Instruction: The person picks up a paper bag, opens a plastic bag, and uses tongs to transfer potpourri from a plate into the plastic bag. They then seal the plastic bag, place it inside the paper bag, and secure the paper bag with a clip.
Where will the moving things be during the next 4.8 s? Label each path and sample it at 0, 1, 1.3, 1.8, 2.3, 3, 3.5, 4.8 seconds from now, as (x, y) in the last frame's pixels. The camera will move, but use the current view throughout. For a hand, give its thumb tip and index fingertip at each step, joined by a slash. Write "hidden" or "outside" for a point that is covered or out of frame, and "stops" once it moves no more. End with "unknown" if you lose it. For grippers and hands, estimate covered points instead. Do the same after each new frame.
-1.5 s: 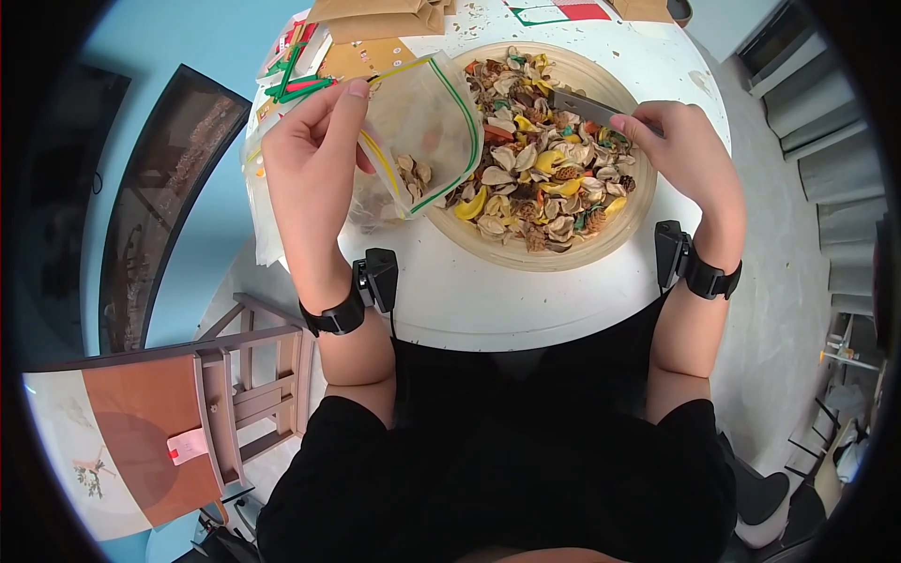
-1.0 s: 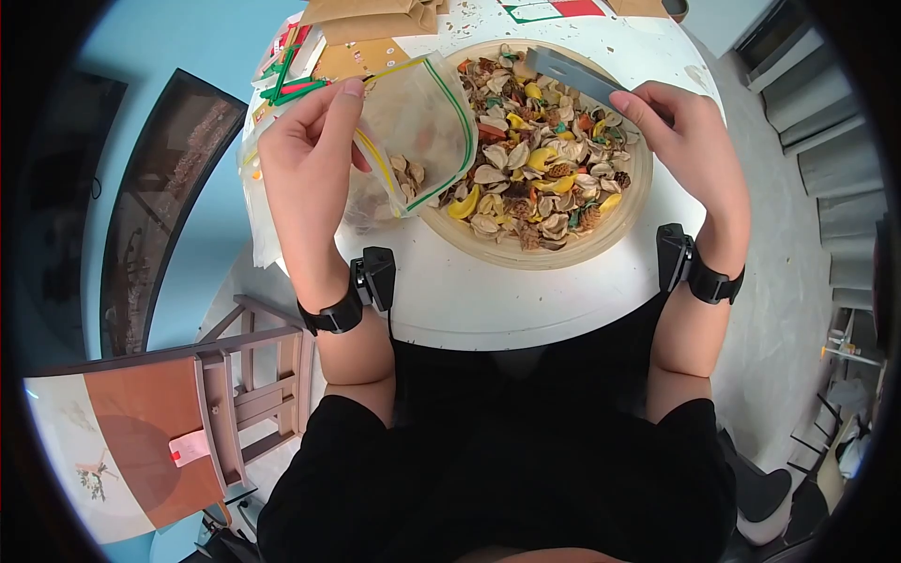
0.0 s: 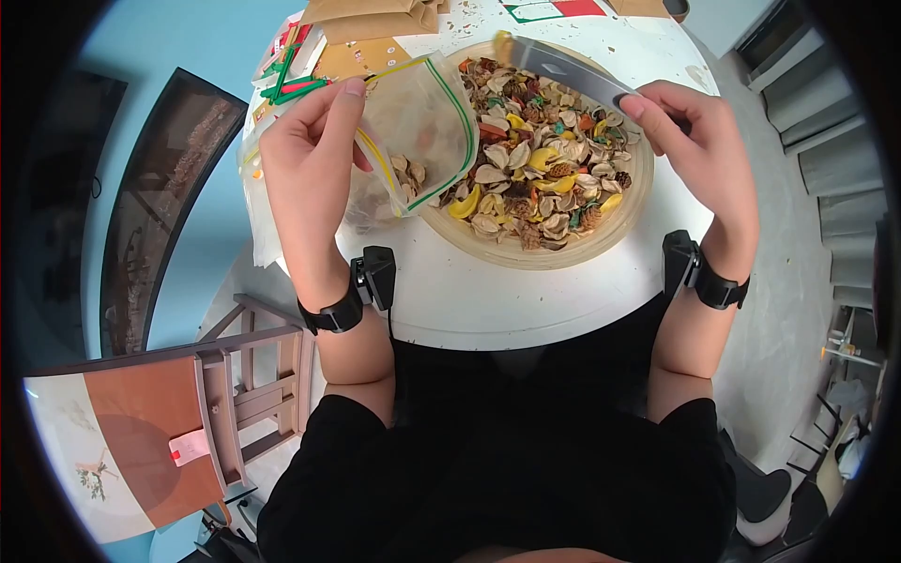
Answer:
metal tongs: (570, 73) (664, 144) (618, 137) (604, 129) (560, 117) (484, 130) (484, 127) (586, 128)
yellow potpourri petal: (503, 46) hidden hidden (407, 168) (410, 166) (412, 171) hidden hidden
right hand: (625, 104)/(627, 112) (686, 141)/(707, 183) (641, 137)/(669, 171) (631, 129)/(657, 160) (607, 129)/(623, 151) (530, 138)/(556, 146) (530, 137)/(554, 142) (608, 129)/(636, 156)

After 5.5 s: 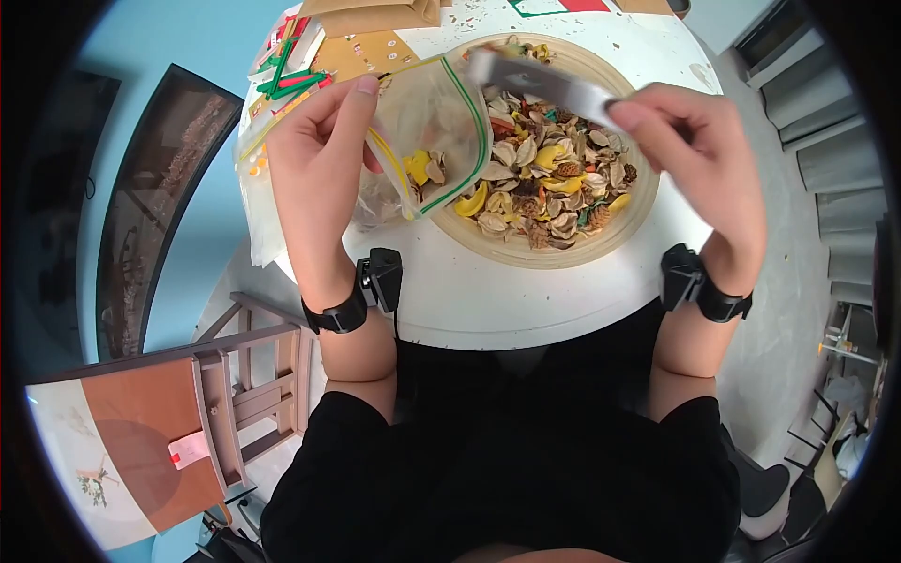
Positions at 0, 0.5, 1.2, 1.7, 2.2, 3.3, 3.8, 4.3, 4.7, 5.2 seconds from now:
clear zip bag with green and yellow seal: (422, 141) (414, 140) (418, 138) (420, 141) (415, 143) (408, 139) (341, 139) (318, 158) (311, 163) (333, 159)
metal tongs: (552, 87) (592, 91) (570, 106) (551, 99) (558, 84) (556, 53) (528, 65) (553, 60) (484, 84) (573, 162)
left hand: (367, 80)/(374, 85) (350, 88)/(361, 83) (353, 90)/(364, 89) (355, 90)/(368, 87) (349, 91)/(363, 89) (335, 89)/(347, 84) (249, 108)/(272, 99) (232, 122)/(263, 127) (229, 131)/(255, 135) (252, 125)/(276, 120)
right hand: (609, 113)/(617, 129) (613, 93)/(638, 120) (598, 113)/(620, 130) (609, 123)/(617, 139) (577, 99)/(593, 94) (612, 90)/(609, 78) (535, 73)/(565, 67) (568, 67)/(605, 62) (498, 93)/(543, 85) (597, 181)/(616, 148)

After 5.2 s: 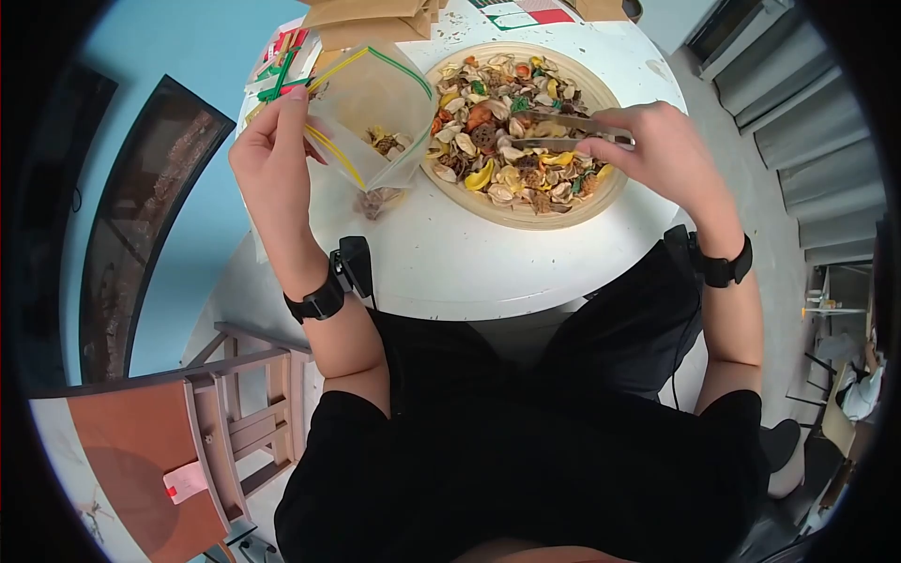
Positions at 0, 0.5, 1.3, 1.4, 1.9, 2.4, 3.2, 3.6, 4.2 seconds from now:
clear zip bag with green and yellow seal: (369, 129) (423, 118) (437, 112) (440, 115) (435, 112) (435, 107) (441, 112) (435, 113) (434, 114)
metal tongs: (566, 134) (584, 100) (581, 96) (581, 85) (569, 64) (574, 102) (539, 79) (590, 96) (573, 107)
left hand: (300, 92)/(316, 94) (377, 79)/(376, 77) (389, 74)/(391, 66) (396, 76)/(395, 70) (387, 69)/(392, 62) (389, 69)/(391, 62) (396, 72)/(401, 67) (388, 72)/(392, 67) (387, 72)/(390, 69)
right hand: (588, 145)/(597, 121) (610, 103)/(619, 116) (610, 104)/(613, 106) (611, 94)/(610, 95) (601, 83)/(603, 90) (590, 111)/(602, 106) (580, 96)/(575, 87) (610, 98)/(624, 109) (598, 109)/(609, 112)

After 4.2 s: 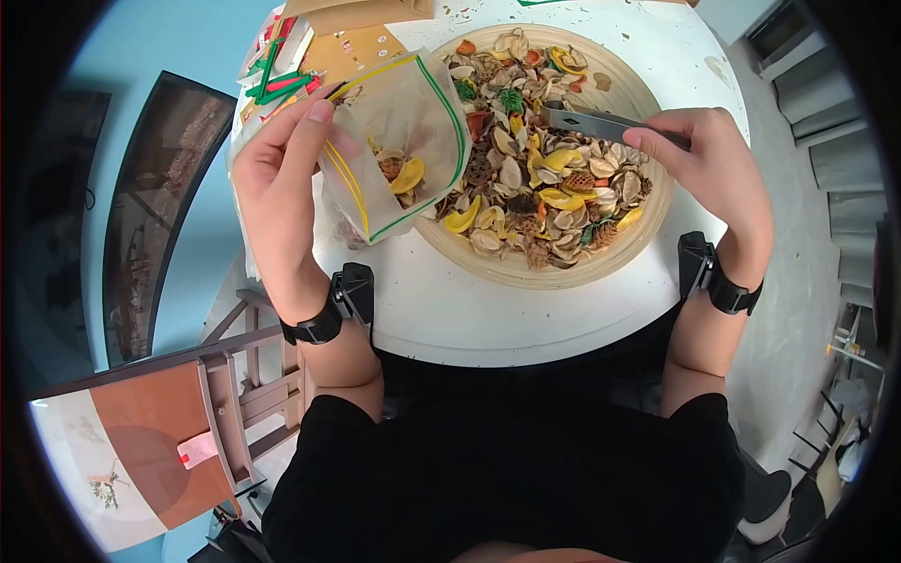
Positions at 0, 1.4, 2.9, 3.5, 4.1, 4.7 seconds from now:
metal tongs: (598, 125) (615, 134) (594, 129) (606, 100) (610, 140) (558, 76)
right hand: (631, 135)/(648, 135) (651, 146)/(665, 144) (626, 144)/(640, 138) (642, 131)/(653, 128) (645, 150)/(658, 149) (607, 125)/(609, 102)

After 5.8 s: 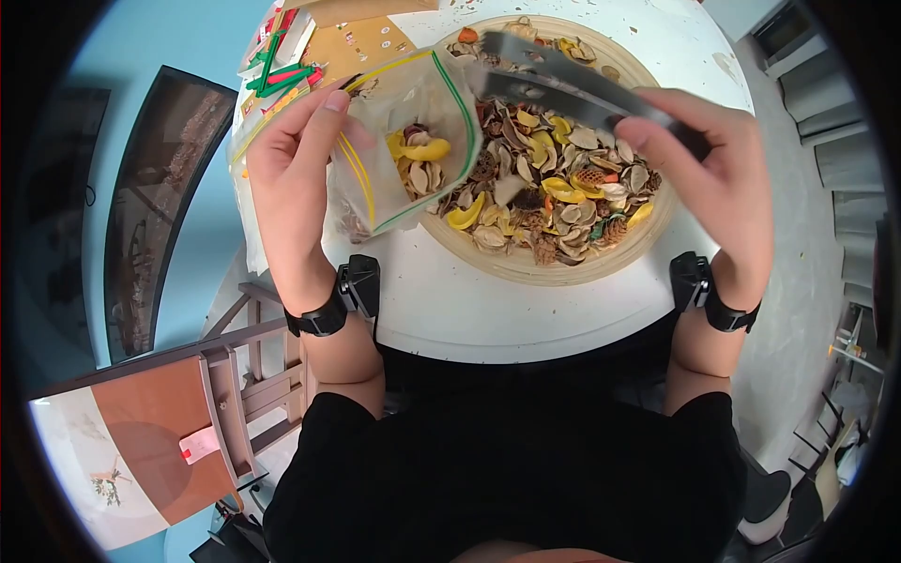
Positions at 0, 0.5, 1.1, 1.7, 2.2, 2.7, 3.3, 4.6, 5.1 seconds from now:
clear zip bag with green and yellow seal: (404, 145) (405, 144) (406, 144) (401, 143) (403, 142) (400, 143) (401, 143) (335, 138) (328, 145)
metal tongs: (574, 87) (590, 121) (560, 91) (586, 107) (607, 70) (617, 120) (616, 96) (573, 134) (594, 131)
left hand: (336, 99)/(353, 89) (336, 98)/(353, 88) (338, 99)/(356, 87) (330, 96)/(346, 86) (332, 97)/(349, 87) (328, 97)/(346, 87) (330, 98)/(347, 88) (237, 113)/(258, 90) (235, 118)/(258, 97)
right hand: (625, 125)/(626, 105) (618, 137)/(638, 124) (627, 131)/(629, 101) (616, 120)/(635, 122) (661, 108)/(654, 99) (640, 137)/(658, 123) (656, 117)/(657, 108) (618, 164)/(634, 143) (627, 158)/(645, 136)

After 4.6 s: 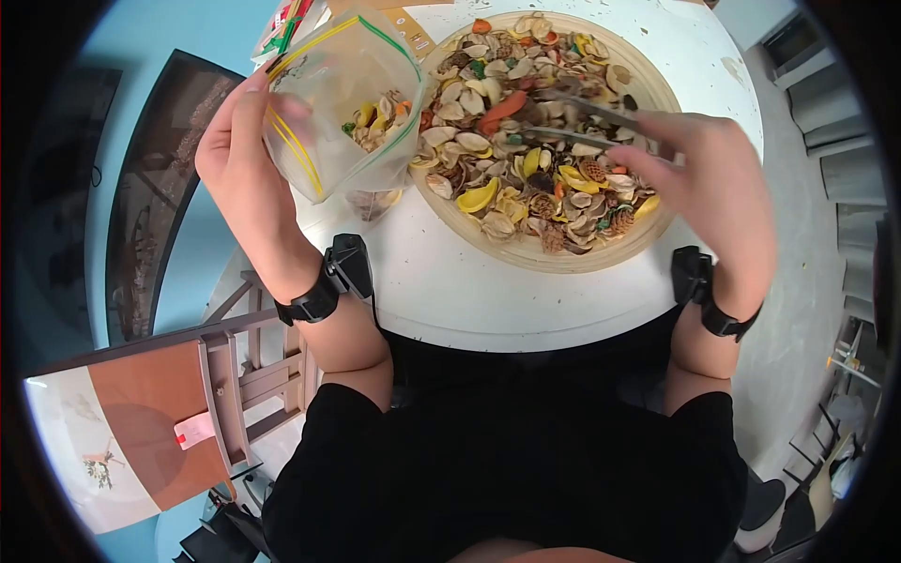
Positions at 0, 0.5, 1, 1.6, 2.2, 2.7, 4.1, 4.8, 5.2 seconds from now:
clear zip bag with green and yellow seal: (349, 115) (341, 121) (343, 116) (341, 130) (365, 113) (376, 119) stops
metal tongs: (584, 122) (605, 119) (581, 33) (623, 42) (611, 83) (625, 63) (556, 75) (621, 119) (616, 117)
left hand: (253, 85)/(275, 65) (251, 89)/(275, 72) (253, 85)/(277, 69) (261, 101)/(286, 86) (287, 80)/(305, 71) (300, 82)/(321, 71) stops
right hand: (628, 153)/(644, 134) (637, 146)/(655, 128) (618, 50)/(646, 52) (654, 57)/(673, 71) (639, 92)/(650, 99) (680, 96)/(676, 93) (619, 114)/(629, 90) (651, 138)/(674, 144) (647, 131)/(667, 130)

